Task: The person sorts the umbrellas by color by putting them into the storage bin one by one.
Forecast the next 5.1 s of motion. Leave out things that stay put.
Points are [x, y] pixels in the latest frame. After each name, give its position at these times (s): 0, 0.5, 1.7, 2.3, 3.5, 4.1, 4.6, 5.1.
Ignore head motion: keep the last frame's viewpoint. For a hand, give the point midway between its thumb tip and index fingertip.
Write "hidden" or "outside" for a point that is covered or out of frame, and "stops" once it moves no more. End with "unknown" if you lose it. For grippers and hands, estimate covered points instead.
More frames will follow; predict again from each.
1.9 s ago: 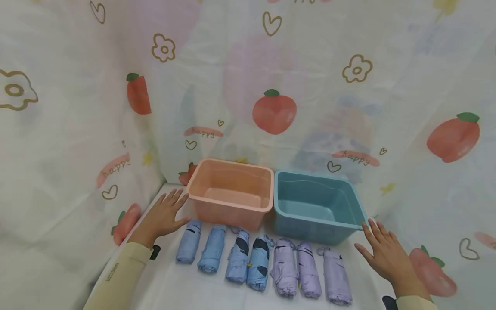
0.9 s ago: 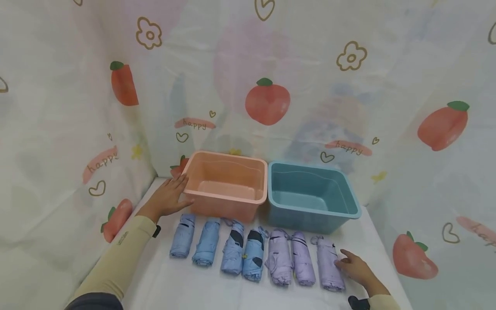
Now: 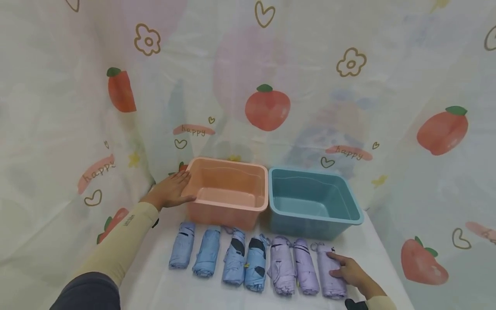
purple folded umbrella: [331, 272] [332, 275] [344, 225] [321, 194] [293, 201] [285, 205] stops
right hand: [335, 262] [338, 265] [345, 218] [323, 186] [299, 200] [292, 204] stops

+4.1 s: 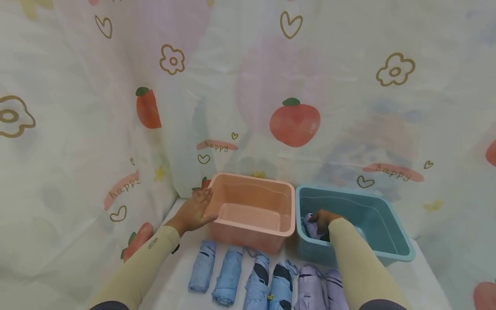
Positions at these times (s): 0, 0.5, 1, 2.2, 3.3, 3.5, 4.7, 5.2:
purple folded umbrella with black stripes: [336, 293] [336, 293] [336, 293] [336, 293] [336, 293] [336, 293] [336, 303] [345, 309]
right hand: [322, 227] [325, 229] [326, 229] [336, 209] [369, 267] [367, 281] [339, 300] outside

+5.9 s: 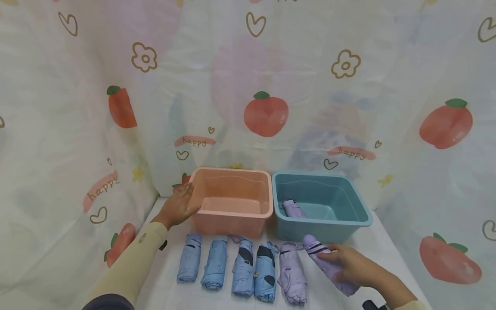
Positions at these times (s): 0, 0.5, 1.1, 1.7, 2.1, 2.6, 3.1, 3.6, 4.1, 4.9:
purple folded umbrella with black stripes: [331, 265] [340, 248] [340, 209] [327, 198] [325, 199] [316, 203] [311, 209] stops
right hand: [333, 267] [342, 249] [343, 211] [329, 196] [325, 198] [319, 203] [318, 209] [315, 212] [314, 213] [316, 205]

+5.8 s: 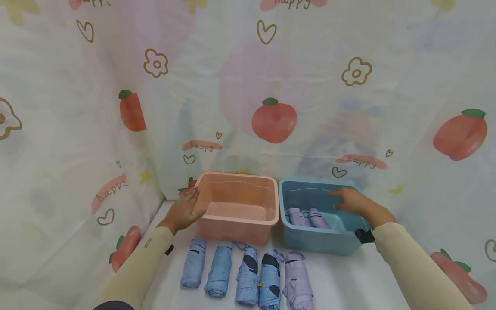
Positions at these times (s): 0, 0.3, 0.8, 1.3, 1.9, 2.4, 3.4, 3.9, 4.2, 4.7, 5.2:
loosely folded light purple umbrella: [298, 282] [298, 282] [298, 282] [298, 282] [298, 282] [297, 282] [309, 284] [323, 273] [333, 265] [338, 239] [346, 217]
right hand: [337, 201] [338, 206] [338, 227] [331, 260] [313, 278] [304, 280] [314, 282] [328, 277] [342, 271] [352, 251] [355, 221]

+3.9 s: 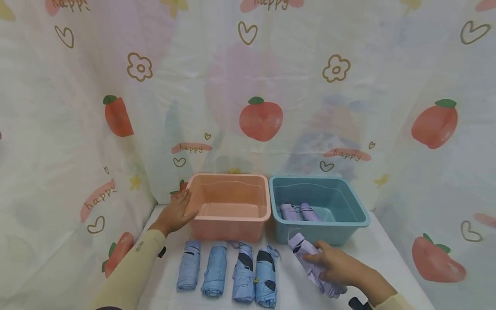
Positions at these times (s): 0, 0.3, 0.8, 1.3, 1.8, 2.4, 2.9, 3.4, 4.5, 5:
loosely folded light purple umbrella: [316, 264] [327, 257] [331, 233] [336, 210] [336, 197] [332, 197] [330, 203] [325, 207] [320, 212] [322, 213]
right hand: [319, 267] [332, 260] [340, 240] [342, 211] [339, 196] [336, 196] [336, 202] [334, 209] [329, 213] [334, 211]

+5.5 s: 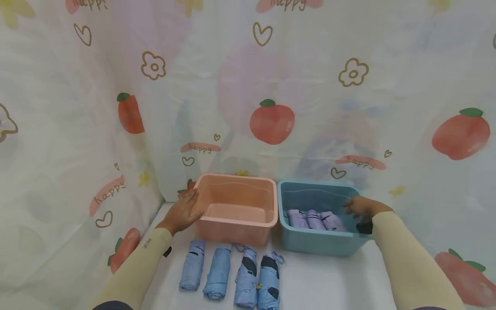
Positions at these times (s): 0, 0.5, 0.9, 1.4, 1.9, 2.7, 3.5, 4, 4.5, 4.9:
left hand: [209, 201] [210, 202] [210, 202] [210, 202] [210, 202] [198, 209] [197, 246] [206, 261] [210, 264] [214, 265]
right hand: [352, 209] [368, 208] [373, 209] [371, 215] unknown

